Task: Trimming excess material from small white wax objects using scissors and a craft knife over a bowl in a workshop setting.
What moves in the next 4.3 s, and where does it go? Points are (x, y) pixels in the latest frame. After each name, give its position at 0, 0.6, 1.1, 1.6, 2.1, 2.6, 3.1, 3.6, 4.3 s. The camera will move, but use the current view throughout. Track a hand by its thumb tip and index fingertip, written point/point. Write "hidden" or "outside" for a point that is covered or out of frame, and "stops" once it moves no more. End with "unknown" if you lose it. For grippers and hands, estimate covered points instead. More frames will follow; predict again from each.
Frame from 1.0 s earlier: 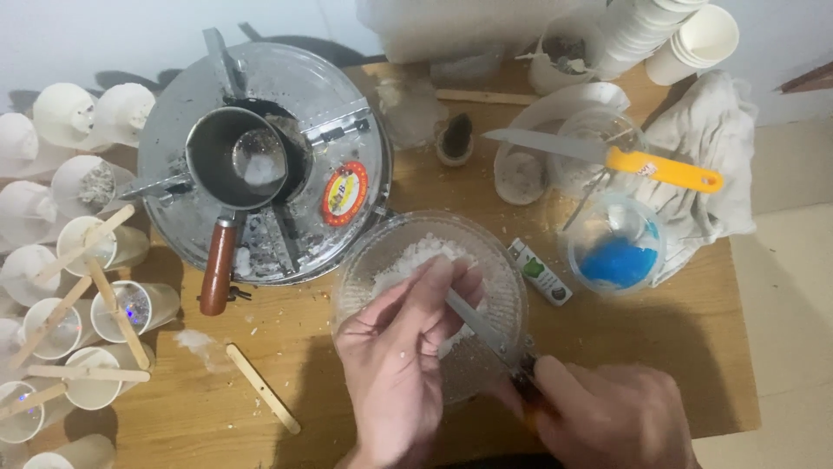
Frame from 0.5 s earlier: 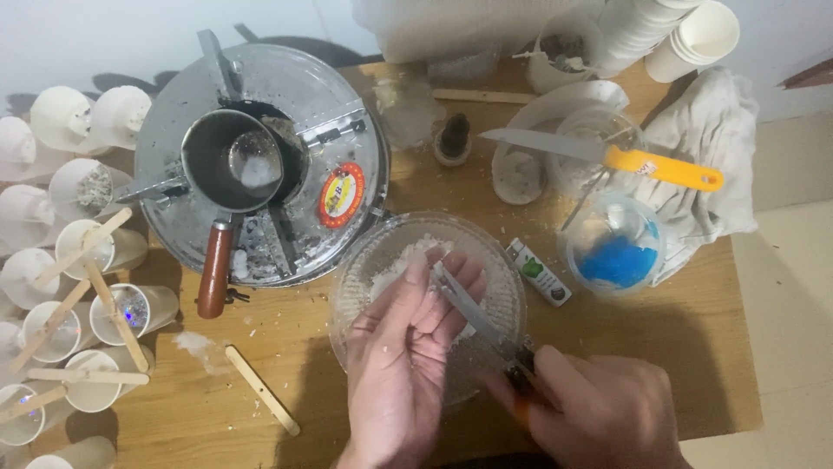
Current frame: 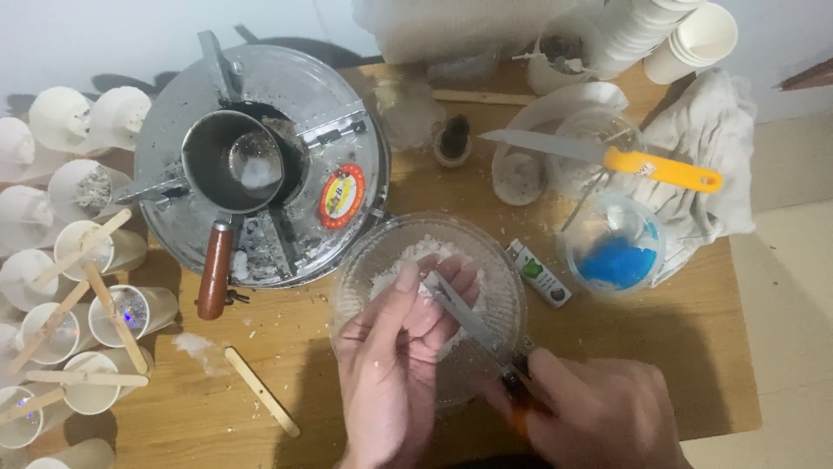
scissors with orange and black handles: (501, 354) (504, 372) (522, 372) (530, 357) (535, 358) (539, 359) (533, 350) (542, 359) (460, 425)
small white wax piece: (427, 288) (421, 315) (437, 321) (448, 294) (434, 292) (435, 294) (443, 295) (427, 291) hidden
left hand: (413, 276)/(440, 260) (414, 297)/(429, 289) (439, 307)/(443, 289) (441, 289)/(448, 273) (422, 283)/(437, 265) (422, 289)/(440, 263) (436, 290)/(446, 265) (396, 249)/(433, 260) (308, 272)/(431, 243)
right hand: (485, 375)/(554, 396) (492, 401)/(573, 411) (522, 412)/(593, 407) (536, 395)/(596, 390) (527, 415)/(606, 411) (535, 404)/(613, 403) (538, 394)/(605, 387) (547, 409)/(603, 404) (500, 463)/(538, 455)

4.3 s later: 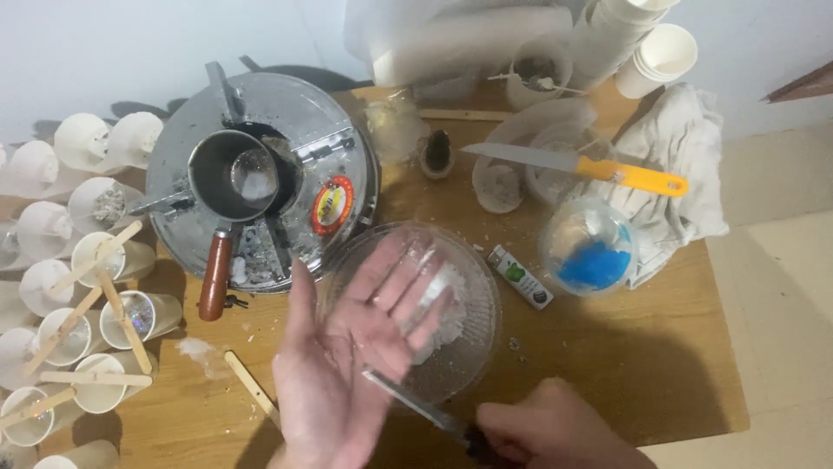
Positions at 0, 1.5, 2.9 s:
scissors with orange and black handles: (448, 422) (495, 360) (577, 378)
left hand: (295, 266)/(405, 239) (425, 358)/(449, 330) (435, 370)/(396, 352)
right hand: (486, 459)/(522, 450) (506, 380)/(546, 380) (542, 399)/(588, 391)

